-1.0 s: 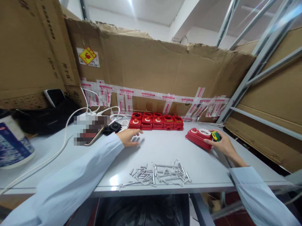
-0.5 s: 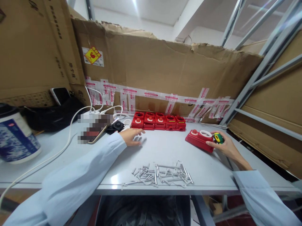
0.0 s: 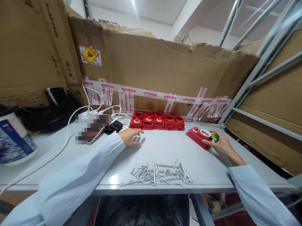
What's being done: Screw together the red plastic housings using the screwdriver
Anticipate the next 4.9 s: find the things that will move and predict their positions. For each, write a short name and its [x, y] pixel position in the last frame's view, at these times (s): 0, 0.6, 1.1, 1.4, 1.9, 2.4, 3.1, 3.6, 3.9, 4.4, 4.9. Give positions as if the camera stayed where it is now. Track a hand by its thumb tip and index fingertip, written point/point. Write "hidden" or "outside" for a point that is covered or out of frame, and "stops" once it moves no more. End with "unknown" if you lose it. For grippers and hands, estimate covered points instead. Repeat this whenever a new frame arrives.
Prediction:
red housing with white ring: [199, 137] [199, 135] [194, 136] [191, 138] [161, 142] [155, 143] [151, 140] [149, 138] stops
green and yellow screwdriver: [215, 136] [220, 138] [208, 138] [206, 141] [176, 141] [176, 143] [172, 140] [170, 139] [170, 137] [169, 139] [168, 141]
left hand: [139, 144]/[143, 134] [144, 145]/[149, 135] [137, 147]/[143, 136] [138, 149]/[144, 137] [150, 151]/[158, 134] [151, 153]/[159, 132] [150, 150]/[155, 128] [148, 148]/[152, 126] stops
right hand: [204, 140]/[209, 133] [209, 141]/[216, 134] [198, 143]/[204, 133] [196, 147]/[200, 134] [171, 154]/[166, 134] [172, 149]/[172, 146] [165, 145]/[167, 145] [166, 145]/[165, 144] [164, 143]/[165, 143] [165, 144]/[164, 144] [165, 146]/[165, 146]

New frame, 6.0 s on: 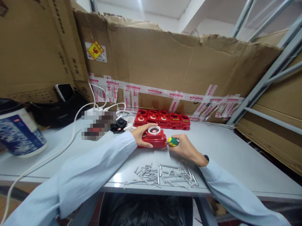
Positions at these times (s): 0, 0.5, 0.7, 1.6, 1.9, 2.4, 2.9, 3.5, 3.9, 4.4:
red housing with white ring: [153, 138] [153, 138] [153, 138] [156, 140] [159, 140] [159, 142] [182, 145] [210, 131] [201, 126] [205, 126]
green and yellow screwdriver: [173, 142] [173, 141] [174, 141] [176, 141] [177, 141] [167, 134] [196, 139] [216, 126] [204, 120] [188, 123]
left hand: [152, 147]/[157, 125] [152, 147]/[157, 125] [152, 147]/[157, 125] [155, 149]/[161, 128] [156, 150]/[163, 129] [155, 148]/[160, 129] [152, 145]/[156, 124] [151, 146]/[156, 130] stops
right hand: [170, 146]/[172, 147] [170, 145]/[171, 147] [170, 145]/[168, 145] [172, 145]/[167, 141] [172, 145]/[169, 142] [160, 142]/[156, 125] [187, 145]/[185, 134] [208, 128]/[215, 125] [196, 119]/[201, 117] [183, 123]/[186, 119]

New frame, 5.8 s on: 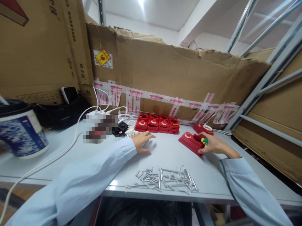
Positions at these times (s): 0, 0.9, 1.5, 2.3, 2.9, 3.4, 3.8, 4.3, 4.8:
green and yellow screwdriver: [205, 141] [181, 132] [175, 147] stops
red housing cover with yellow label: [192, 141] [156, 127] [158, 132] [167, 143] [170, 137] [169, 138] [170, 139] [168, 143] [167, 144]
red housing base plate: [190, 147] [152, 149] stops
white plastic ring: hidden hidden hidden hidden [132, 129] [159, 135] [159, 139] stops
left hand: [150, 151]/[155, 138] [154, 138]/[153, 119] [158, 144]/[155, 124] [162, 158]/[163, 137] [133, 129]/[129, 132] [158, 137]/[155, 138] [160, 146]/[160, 133] [160, 149]/[164, 132] [160, 151]/[164, 133]
right hand: [199, 150]/[198, 137] [173, 133]/[173, 127] [167, 144]/[167, 126] [161, 161]/[161, 135] [163, 146]/[169, 129] [161, 150]/[168, 129] [162, 151]/[171, 130] [160, 157]/[169, 132] [161, 157]/[169, 133]

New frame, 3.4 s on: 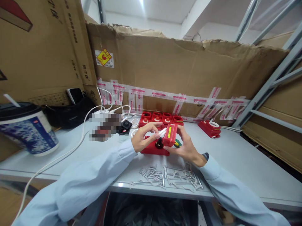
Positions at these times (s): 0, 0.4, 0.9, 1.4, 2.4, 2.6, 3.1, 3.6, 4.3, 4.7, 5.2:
red housing cover with yellow label: [170, 135] [173, 137] [172, 141] [171, 141] [172, 143] stops
white plastic ring: [162, 133] [162, 137] [162, 139] [162, 139] [162, 140] stops
left hand: [160, 135]/[158, 136] [163, 144]/[162, 131] [163, 147]/[166, 130] [163, 149]/[166, 131] [163, 150]/[166, 132] [163, 150]/[166, 132] [163, 153]/[167, 135] [164, 151]/[166, 131] [164, 151]/[164, 132] [164, 155]/[168, 134] [165, 156]/[166, 133]
right hand: [165, 148]/[171, 127] [165, 149]/[174, 128] [164, 155]/[171, 130] [164, 155]/[171, 130] [164, 155]/[172, 130] [164, 155]/[172, 130] [165, 157]/[172, 130] [166, 157]/[173, 129] [166, 155]/[173, 130] [167, 158]/[172, 129] [166, 159]/[173, 131]

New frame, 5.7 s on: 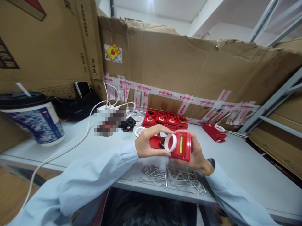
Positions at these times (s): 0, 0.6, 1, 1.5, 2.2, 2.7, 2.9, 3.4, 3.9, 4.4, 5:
red housing cover with yellow label: [180, 146] [180, 146] [181, 146] [181, 148] [180, 148] [180, 148] [183, 151] [177, 150] [176, 152] [176, 152] [184, 156]
left hand: [171, 158]/[174, 134] [171, 157]/[176, 134] [171, 156]/[175, 132] [172, 157]/[175, 133] [173, 155]/[172, 134] [170, 150]/[179, 138] [167, 146]/[178, 144] [169, 148]/[174, 126] [170, 145]/[172, 130] [170, 150]/[173, 136] [170, 154]/[177, 146]
right hand: [172, 160]/[181, 132] [172, 162]/[181, 132] [171, 159]/[182, 132] [172, 160]/[183, 132] [172, 157]/[182, 134] [178, 157]/[176, 132] [184, 134]/[170, 141] [180, 139]/[168, 137] [179, 147]/[172, 133] [176, 150]/[173, 132] [181, 138]/[169, 144]

